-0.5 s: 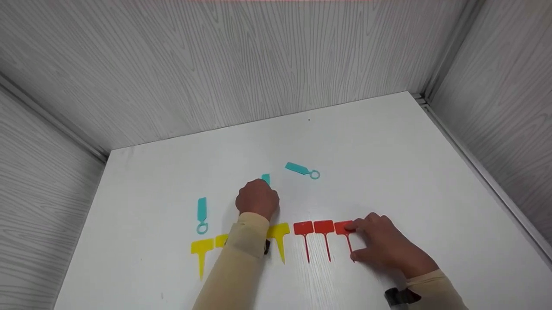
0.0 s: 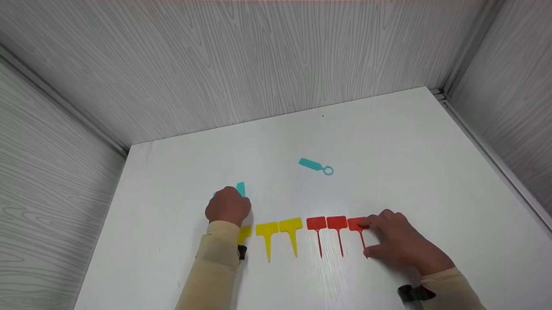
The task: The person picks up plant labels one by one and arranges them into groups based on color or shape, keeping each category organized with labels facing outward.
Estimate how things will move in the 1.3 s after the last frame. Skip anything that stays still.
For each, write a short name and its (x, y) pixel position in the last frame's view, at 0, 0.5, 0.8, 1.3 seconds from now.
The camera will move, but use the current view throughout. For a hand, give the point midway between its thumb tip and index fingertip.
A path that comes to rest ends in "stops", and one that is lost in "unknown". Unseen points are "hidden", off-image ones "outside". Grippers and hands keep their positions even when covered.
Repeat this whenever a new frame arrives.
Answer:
left hand: (238, 201) (239, 203) (239, 201) (272, 180)

